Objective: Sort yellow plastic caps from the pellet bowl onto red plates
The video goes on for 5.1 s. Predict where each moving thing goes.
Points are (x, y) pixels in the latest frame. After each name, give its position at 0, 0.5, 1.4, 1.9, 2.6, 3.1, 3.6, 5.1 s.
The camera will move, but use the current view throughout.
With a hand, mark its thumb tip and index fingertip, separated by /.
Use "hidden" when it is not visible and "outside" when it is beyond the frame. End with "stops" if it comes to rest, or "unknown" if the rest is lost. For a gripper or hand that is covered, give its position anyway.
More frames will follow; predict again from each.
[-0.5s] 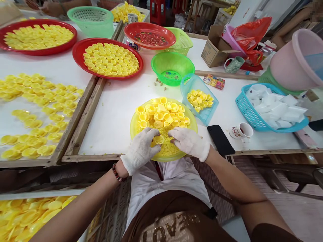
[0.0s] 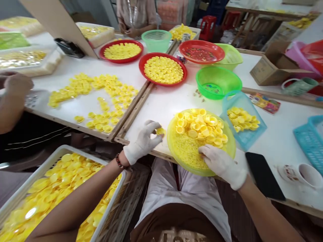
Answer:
yellow plastic caps: hidden hidden hidden (193, 145) (183, 140) (104, 100) hidden hidden
left hand: (163, 135)/(162, 130) (113, 102)/(106, 107) (182, 133)/(180, 128) (192, 147)/(195, 141) (183, 143)/(186, 135) (108, 101)/(106, 98) (115, 103)/(110, 102) (191, 147)/(192, 138)
right hand: (204, 155)/(199, 156) (208, 160)/(196, 157) (198, 149)/(193, 148) (201, 146)/(192, 142) (205, 152)/(199, 151) (203, 154)/(199, 155) (201, 152)/(199, 149) (202, 153)/(200, 151)

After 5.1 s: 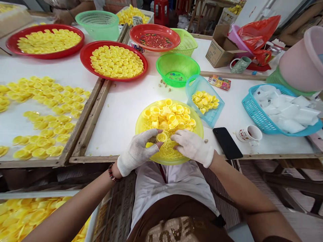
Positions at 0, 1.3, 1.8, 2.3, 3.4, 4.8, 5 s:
yellow plastic caps: (161, 137) outside hidden hidden hidden hidden hidden
left hand: (162, 143)/(162, 133) (9, 130)/outside unknown
right hand: (175, 145)/(174, 143) (176, 145)/(170, 141) (170, 148)/(169, 140) (172, 142)/(168, 141) (174, 137)/(170, 139) (168, 150)/(166, 143) (168, 146)/(163, 142)

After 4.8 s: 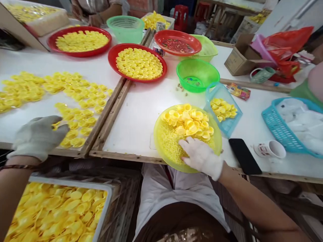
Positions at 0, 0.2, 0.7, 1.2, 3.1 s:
left hand: (74, 125)/(73, 125) (154, 129)/(152, 125) (175, 143)/(173, 142) (175, 140)/(174, 136) unknown
right hand: (184, 155)/(182, 147) (184, 151)/(179, 146) (193, 149)/(189, 149) (190, 146)/(185, 146) (188, 152)/(183, 151)

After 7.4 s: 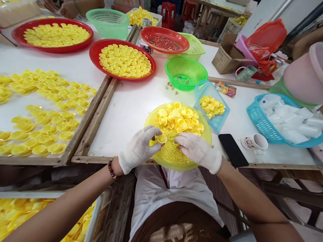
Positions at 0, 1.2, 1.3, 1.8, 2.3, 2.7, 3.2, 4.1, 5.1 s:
yellow plastic caps: hidden hidden hidden hidden (154, 134) (156, 134) (157, 137) outside hidden
right hand: (180, 145)/(176, 146) (170, 152)/(163, 147) (169, 150)/(164, 149) (174, 147)/(167, 148) (167, 136)/(159, 137) (172, 137)/(167, 139) (167, 138)/(160, 137) (177, 149)/(170, 144) (171, 147)/(167, 147)

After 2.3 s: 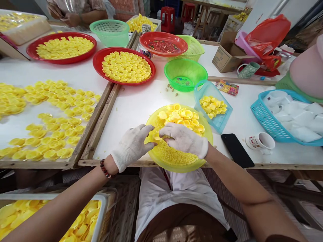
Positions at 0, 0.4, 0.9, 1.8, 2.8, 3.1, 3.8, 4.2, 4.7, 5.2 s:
yellow plastic caps: (154, 136) (156, 137) (158, 139) outside hidden hidden hidden hidden hidden hidden
yellow plastic caps: hidden hidden hidden hidden hidden (160, 126) (156, 134) (151, 136) (17, 118) hidden
left hand: (154, 142)/(153, 131) (155, 142)/(153, 131) (156, 143)/(159, 134) (13, 130)/(6, 128) (158, 119)/(161, 118) (156, 121)/(159, 123) (156, 138)/(155, 130) (155, 137)/(155, 131) (29, 118)/(24, 119) unknown
right hand: (167, 138)/(159, 139) (172, 139)/(167, 141) (166, 140)/(159, 139) (178, 150)/(172, 145) (172, 149)/(168, 149) (175, 148)/(171, 149) (164, 133)/(158, 133) (174, 150)/(171, 149) (175, 150)/(170, 148) (175, 150)/(169, 148)

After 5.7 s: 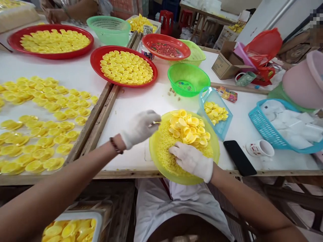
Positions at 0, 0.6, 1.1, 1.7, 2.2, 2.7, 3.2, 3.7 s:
yellow plastic caps: hidden hidden hidden (165, 144) (172, 145) (175, 148) (182, 149) (170, 152)
left hand: (157, 123)/(158, 123) (176, 137)/(173, 139) (177, 138)/(174, 139) (164, 150)/(163, 139) (172, 150)/(172, 142) (177, 153)/(174, 145) (186, 153)/(178, 151) (171, 156)/(172, 149)
right hand: (177, 156)/(173, 156) (182, 154)/(176, 155) (186, 153)/(180, 155) (179, 144)/(170, 143) (191, 153)/(185, 156) (191, 145)/(182, 145) (181, 155)/(177, 142) (188, 157)/(184, 161)

